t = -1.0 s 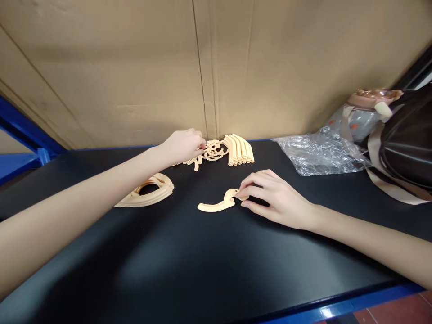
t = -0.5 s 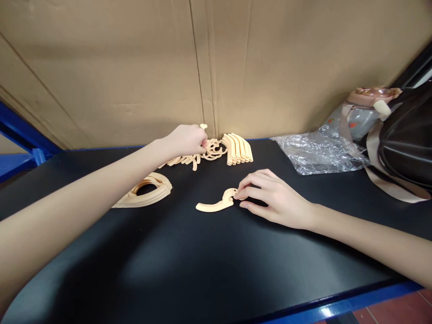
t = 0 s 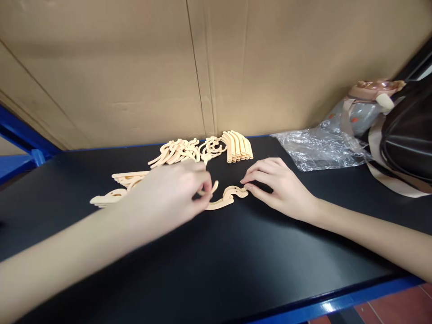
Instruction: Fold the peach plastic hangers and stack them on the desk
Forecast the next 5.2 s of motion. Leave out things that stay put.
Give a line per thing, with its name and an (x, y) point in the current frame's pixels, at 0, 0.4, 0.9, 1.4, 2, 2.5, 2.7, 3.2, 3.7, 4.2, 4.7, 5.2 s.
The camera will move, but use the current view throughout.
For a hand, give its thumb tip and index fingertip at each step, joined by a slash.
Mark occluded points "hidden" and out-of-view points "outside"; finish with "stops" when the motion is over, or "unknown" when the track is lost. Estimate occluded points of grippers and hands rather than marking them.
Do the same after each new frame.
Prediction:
peach plastic hanger hook: (213, 187) (187, 202) (178, 203) (178, 203) (178, 203) (178, 203) (178, 203) (178, 203) (178, 203) (178, 203) (178, 203) (188, 199)
curved peach hanger arm: hidden hidden hidden (248, 147) (254, 142) (256, 146) (257, 147) (260, 145) (240, 172) (237, 182) (231, 191) (228, 198)
curved peach hanger arm: hidden hidden hidden (245, 146) (256, 141) (257, 144) (259, 144) (261, 143) (239, 167) (235, 177) (229, 187) (226, 192)
notched peach hanger end piece: (225, 201) (225, 201) (225, 201) (225, 201) (225, 201) (225, 201) (225, 201) (225, 201) (226, 201) (231, 214) (239, 249) (234, 257)
notched peach hanger end piece: hidden hidden hidden hidden hidden hidden hidden hidden hidden (229, 201) (237, 233) (230, 246)
left hand: (204, 190)/(200, 196) (184, 220)/(183, 233) (196, 230)/(192, 239) (197, 237)/(203, 244) (199, 235)/(204, 244) (198, 234)/(202, 245) (197, 234)/(202, 247) (199, 236)/(207, 244) (209, 232)/(223, 204) (212, 247)/(233, 221) (222, 277)/(237, 254) (182, 225)/(188, 230)
right hand: (249, 186)/(245, 186) (249, 182)/(245, 184) (257, 163)/(254, 162) (250, 145)/(244, 146) (252, 145)/(255, 142) (247, 142)/(254, 136) (254, 143)/(257, 135) (260, 146)/(261, 136) (249, 177)/(240, 161) (243, 183)/(234, 171) (238, 194)/(229, 185) (233, 198)/(228, 186)

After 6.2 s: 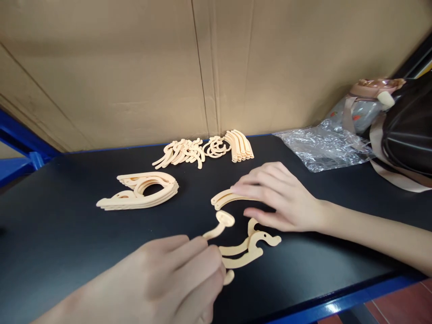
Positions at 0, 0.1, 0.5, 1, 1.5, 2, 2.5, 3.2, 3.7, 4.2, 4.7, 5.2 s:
peach plastic hanger hook: (216, 241) (219, 247) (224, 256) (222, 211) (223, 201) (230, 186) (243, 160) (248, 162) (241, 169) (239, 167) (256, 165) (255, 170)
curved peach hanger arm: (231, 199) (231, 199) (231, 199) (231, 199) (231, 199) (231, 199) (246, 197) (248, 195) (205, 237) (200, 227) (196, 218) (197, 219)
right hand: (246, 211)/(230, 194) (244, 224)/(223, 212) (244, 239)/(223, 235) (246, 216)/(248, 215) (247, 225)/(245, 230) (245, 224)/(240, 218) (254, 180)/(251, 177) (259, 171)/(256, 170) (254, 177)/(255, 177) (254, 169)/(249, 173) (252, 178)/(244, 162) (250, 182)/(244, 171)

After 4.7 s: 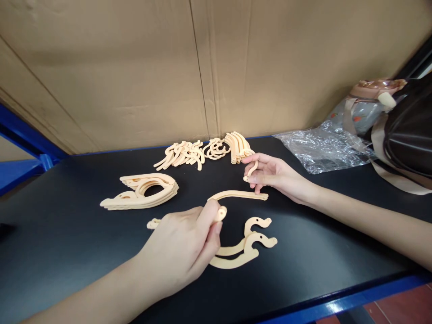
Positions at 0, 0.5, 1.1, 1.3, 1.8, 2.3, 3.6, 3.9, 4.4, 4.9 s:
peach plastic hanger hook: (254, 167) (253, 172) (245, 169) (244, 169) (244, 170) (241, 175) (243, 176) (243, 178) (243, 179) (245, 169)
curved peach hanger arm: (192, 219) (195, 219) (206, 218) (219, 216) (219, 217) (221, 219) (221, 217) (221, 218) (220, 215) (216, 211)
left hand: (214, 222)/(214, 233) (219, 224)/(210, 238) (218, 221)/(220, 225) (225, 219)/(224, 220) (226, 220)/(225, 219) (227, 223)/(229, 222) (226, 219)/(230, 222) (228, 220)/(230, 220) (229, 217)/(231, 218) (225, 216)/(225, 216)
right hand: (249, 180)/(241, 164) (247, 184)/(241, 173) (247, 180)/(244, 182) (247, 187)/(246, 181) (248, 191)/(245, 184) (246, 196)/(246, 199) (248, 198)/(248, 202) (247, 201)/(247, 204) (245, 206)/(246, 207) (248, 192)/(246, 191)

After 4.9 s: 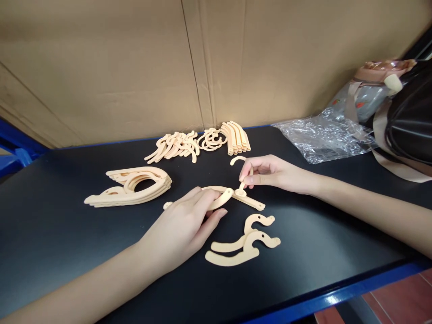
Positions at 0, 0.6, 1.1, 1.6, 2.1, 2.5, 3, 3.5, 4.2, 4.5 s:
peach plastic hanger hook: (242, 160) (243, 162) (241, 166) (242, 164) (243, 165) (242, 166) (226, 155) (205, 158) (207, 164) (206, 164)
curved peach hanger arm: (211, 205) (217, 208) (216, 211) (214, 211) (212, 213) (212, 214) (211, 201) (187, 210) (176, 224) (173, 226)
curved peach hanger arm: (235, 194) (235, 194) (235, 194) (235, 194) (235, 194) (235, 194) (234, 196) (236, 179) (250, 192) (248, 190)
left hand: (221, 210)/(221, 210) (225, 212)/(224, 216) (228, 213)/(225, 217) (228, 214)/(223, 214) (226, 215)/(225, 209) (226, 214)/(227, 207) (214, 205)/(218, 198) (211, 194)/(211, 185) (211, 189)/(208, 201) (211, 190)/(215, 195)
right hand: (245, 184)/(243, 184) (246, 189)/(240, 185) (246, 195)/(239, 194) (244, 193)/(238, 193) (244, 194)/(239, 194) (242, 197)/(238, 197) (238, 197)/(223, 188) (250, 176)/(236, 181) (255, 177)/(252, 190) (248, 177)/(240, 173)

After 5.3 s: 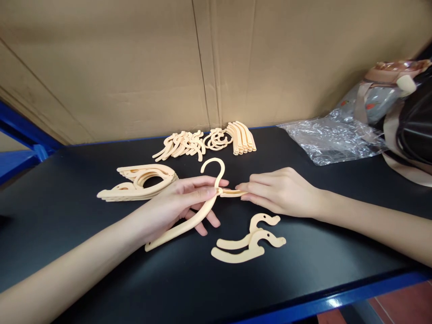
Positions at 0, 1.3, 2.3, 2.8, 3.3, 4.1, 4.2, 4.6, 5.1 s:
peach plastic hanger hook: (218, 162) (217, 164) (230, 167) (229, 171) (227, 175) (240, 173) (240, 175) (241, 181) (246, 184)
curved peach hanger arm: (185, 226) (196, 225) (208, 221) (215, 211) (221, 215) (245, 193) (245, 192) (244, 193) (249, 198)
curved peach hanger arm: (240, 193) (249, 200) (247, 197) (246, 187) (238, 179) (242, 165) (241, 167) (241, 172) (244, 176)
left hand: (220, 190)/(228, 184) (231, 201)/(234, 198) (232, 206)/(234, 216) (233, 215)/(234, 213) (235, 220)/(232, 219) (223, 202)/(230, 195) (223, 201)/(229, 194) (221, 200)/(227, 194) (224, 204)/(236, 192)
right hand: (246, 196)/(241, 191) (244, 208)/(254, 203) (243, 207)/(251, 196) (242, 203)/(240, 186) (247, 195)/(235, 192) (259, 170)/(249, 165) (258, 170)/(247, 163) (257, 173)/(247, 170) (251, 176)/(244, 174)

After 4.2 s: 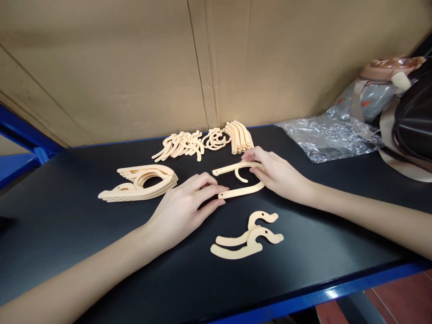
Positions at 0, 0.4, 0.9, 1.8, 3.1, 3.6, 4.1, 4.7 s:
peach plastic hanger hook: (238, 174) (239, 179) (244, 183) (245, 184) (244, 180) (244, 181) stops
curved peach hanger arm: (243, 191) (243, 192) (247, 196) (245, 197) (243, 198) (244, 196) (244, 199) (243, 200)
curved peach hanger arm: (239, 166) (239, 171) (242, 175) (237, 176) (237, 176) (236, 177) (236, 179) (235, 181)
notched peach hanger end piece: (249, 249) (249, 249) (249, 249) (253, 234) (215, 196) (216, 196) (214, 202) (216, 204)
left hand: (221, 200)/(227, 192) (219, 199)/(225, 193) (222, 202)/(234, 190) (241, 243)/(255, 236) (222, 199)/(213, 211) (224, 199)/(208, 212) (231, 207)/(205, 215) (232, 208)/(206, 215)
right hand: (256, 168)/(245, 162) (254, 171)/(245, 169) (249, 175)/(242, 172) (245, 179)/(241, 182) (248, 209)/(237, 200) (251, 207)/(237, 195) (249, 211)/(236, 200) (249, 212)/(236, 202)

